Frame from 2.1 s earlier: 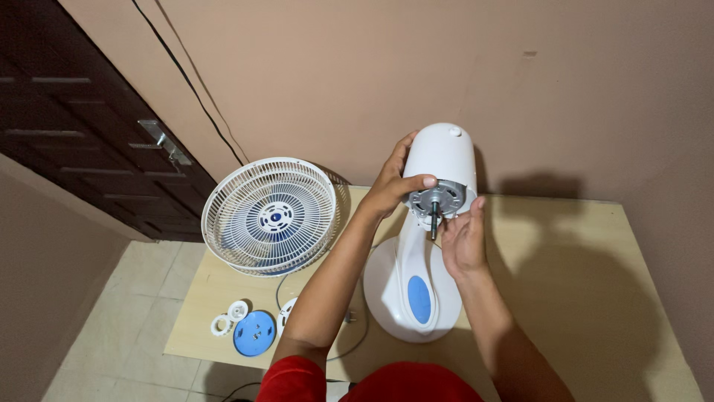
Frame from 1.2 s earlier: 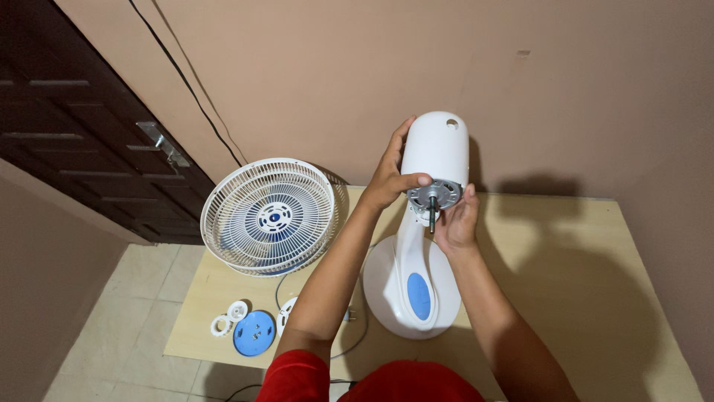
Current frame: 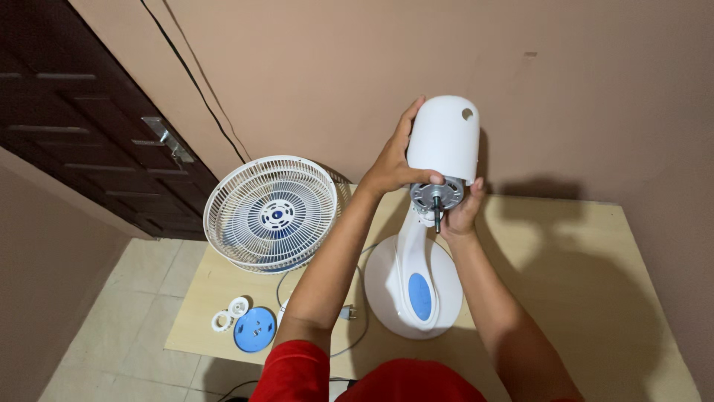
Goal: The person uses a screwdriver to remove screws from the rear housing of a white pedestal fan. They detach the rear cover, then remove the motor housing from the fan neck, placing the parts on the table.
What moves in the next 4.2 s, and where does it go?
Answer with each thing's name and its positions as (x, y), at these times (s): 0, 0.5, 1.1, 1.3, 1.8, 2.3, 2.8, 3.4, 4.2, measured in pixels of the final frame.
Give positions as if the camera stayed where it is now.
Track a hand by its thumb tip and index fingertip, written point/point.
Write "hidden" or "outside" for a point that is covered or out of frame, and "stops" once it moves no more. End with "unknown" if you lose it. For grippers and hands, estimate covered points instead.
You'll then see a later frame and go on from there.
white motor cover: (444, 138) (435, 107) (366, 126) (345, 169) (333, 251) (332, 262) (328, 271) (334, 267) (334, 267)
white fan stand with motor: (414, 242) (419, 244) (420, 243) (415, 231) (415, 231) (415, 231) (415, 231) (415, 231) (426, 215)
orange and white screwdriver: hidden hidden (477, 295) (477, 295) (477, 295) (477, 295) (477, 295) (479, 290) (487, 284)
left hand: (442, 180)/(422, 99) (442, 142)/(395, 83) (355, 145)/(332, 119) (356, 200)/(300, 156) (357, 276)/(301, 242) (352, 291)/(324, 258) (353, 299)/(316, 269) (406, 315)/(359, 285) (437, 210)/(422, 194)
right hand: (484, 180)/(452, 159) (468, 175)/(436, 164) (470, 181)/(445, 168) (476, 186)/(459, 182) (456, 238)/(439, 240) (462, 294)/(445, 292) (454, 350)/(439, 344) (477, 308)/(495, 298) (491, 290)/(489, 285)

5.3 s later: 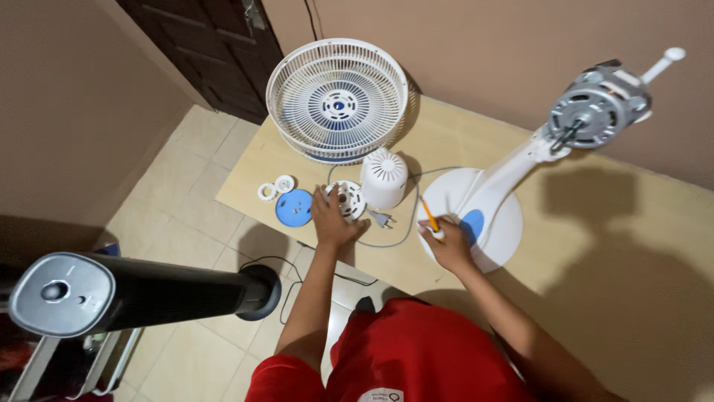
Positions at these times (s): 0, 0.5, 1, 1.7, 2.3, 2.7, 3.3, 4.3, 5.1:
white motor cover: (384, 179) (374, 174) (377, 178) (321, 102) (335, 122) stops
orange and white screwdriver: (432, 221) (400, 172) (396, 177) (326, 84) (372, 116) (384, 220) (431, 225) outside (660, 254)
white perforated round plate: (346, 201) (343, 207) (341, 213) (332, 222) (292, 100) (306, 115) (293, 117) stops
gray power cord with plug: (399, 241) (399, 241) (399, 241) (399, 241) (399, 241) (399, 241) (378, 232) (523, 287) (529, 295)
left hand: (364, 222)/(334, 186) (362, 227)/(321, 188) (360, 233)/(318, 194) (347, 241)/(305, 203) (306, 121)/(262, 79) (311, 132)/(290, 84) (348, 187)/(335, 170) (388, 214)/(380, 206) (427, 267)/(406, 247)
right hand: (424, 229)/(426, 225) (375, 186)/(413, 159) (375, 189)/(406, 157) (316, 108)/(343, 73) (354, 133)/(386, 106) (387, 226)/(391, 214) (421, 246)/(421, 242) (621, 281)/(629, 289) (626, 254)/(640, 266)

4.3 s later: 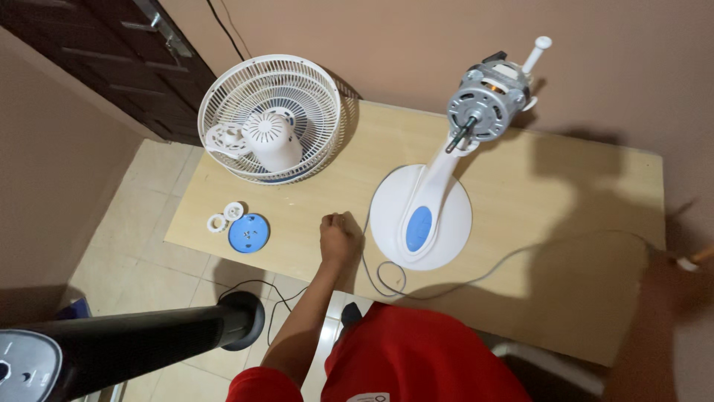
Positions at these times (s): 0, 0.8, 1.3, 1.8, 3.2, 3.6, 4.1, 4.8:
orange and white screwdriver: (692, 260) (612, 222) (568, 212) (505, 238) (514, 235) (508, 238) (492, 243) (480, 249)
gray power cord with plug: (489, 275) (490, 283) (494, 281) (483, 256) (498, 293) stops
left hand: (348, 223)/(340, 215) (395, 270)/(373, 252) (447, 286)/(449, 284) (494, 182)/(490, 163) (476, 147)/(466, 124) (467, 149)/(464, 137) (465, 165)/(468, 141) (462, 174)/(468, 137)
right hand: (580, 254)/(589, 259) (582, 226)/(596, 235) (548, 214)/(568, 217) (482, 241)/(495, 252) (506, 243)/(505, 221) (502, 251)/(499, 229) (489, 258)/(482, 234) (479, 262)/(472, 238)

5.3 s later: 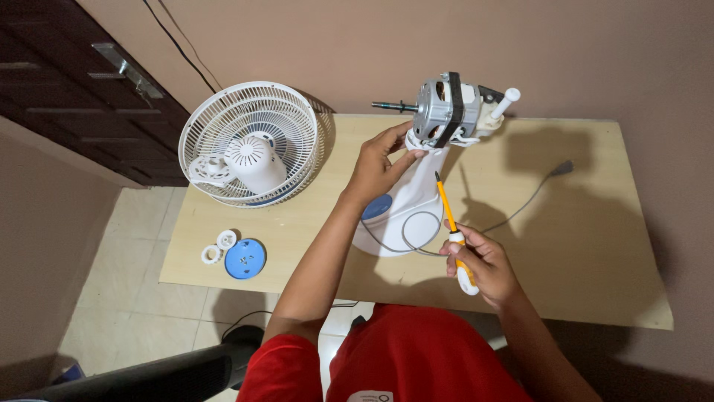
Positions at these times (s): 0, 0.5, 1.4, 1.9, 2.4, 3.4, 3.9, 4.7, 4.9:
orange and white screwdriver: (455, 234) (445, 238) (441, 254) (459, 238) (461, 223) (465, 230) (455, 223) (442, 205) (442, 206)
left hand: (421, 154)/(416, 120) (426, 153)/(392, 90) (449, 138)/(427, 83) (439, 144)/(417, 85) (405, 134)/(400, 111) (389, 117)/(383, 100) (410, 156)/(404, 116) (411, 144)/(408, 119) (410, 144)/(408, 118)
right hand: (453, 247)/(444, 225) (442, 249)/(435, 229) (437, 267)/(433, 245) (458, 248)/(447, 228) (464, 236)/(449, 217) (466, 242)/(452, 222) (457, 232)/(443, 214) (446, 214)/(431, 196) (447, 213)/(431, 197)

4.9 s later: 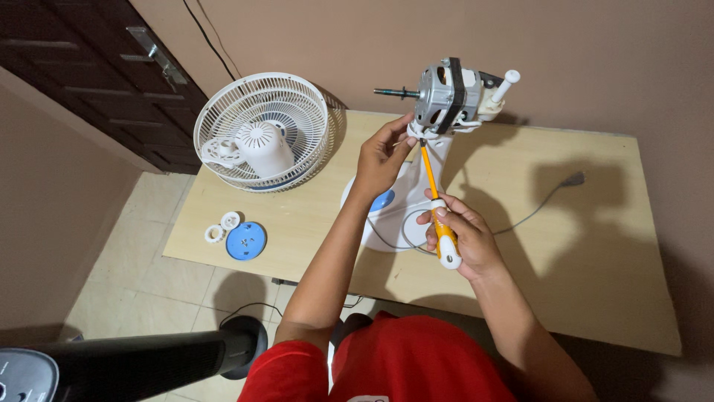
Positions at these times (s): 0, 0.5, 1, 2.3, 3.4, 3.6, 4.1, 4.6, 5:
left hand: (412, 141)/(412, 115) (414, 142)/(414, 118) (417, 142)/(416, 118) (437, 177)/(432, 186) (430, 186)/(437, 185) (448, 203)/(443, 207) (447, 204)/(440, 209) (444, 203)/(438, 206) (434, 205)/(445, 203)
right hand: (441, 211)/(427, 195) (454, 207)/(421, 192) (449, 211)/(432, 200) (447, 204)/(438, 196) (446, 260)/(451, 251) (442, 260)/(457, 244) (453, 257)/(463, 240) (438, 271)/(467, 238) (479, 241)/(440, 246)

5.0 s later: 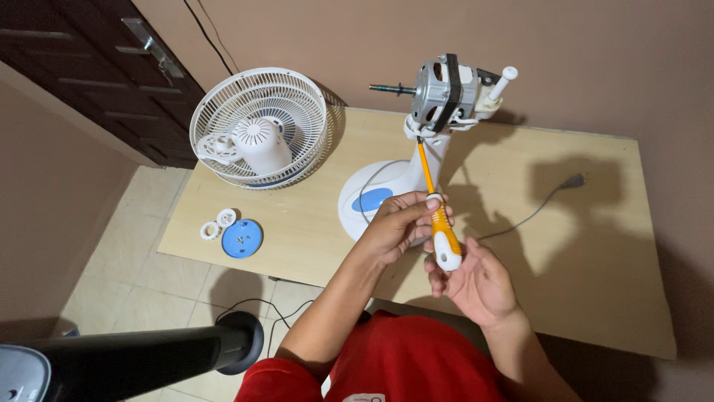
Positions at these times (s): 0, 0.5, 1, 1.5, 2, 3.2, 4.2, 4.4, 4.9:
left hand: (431, 203)/(442, 201) (432, 201)/(455, 192) (443, 203)/(448, 199) (443, 200)/(448, 194) (447, 204)/(445, 203) (436, 205)/(454, 184) (446, 206)/(443, 195) (450, 209)/(440, 200) (444, 207)/(438, 200)
right hand: (475, 241)/(436, 245) (477, 247)/(445, 247) (472, 247)/(441, 249) (466, 246)/(448, 244) (444, 248)/(464, 233) (473, 244)/(433, 243) (439, 258)/(445, 247) (430, 261)/(450, 243) (444, 256)/(459, 240)

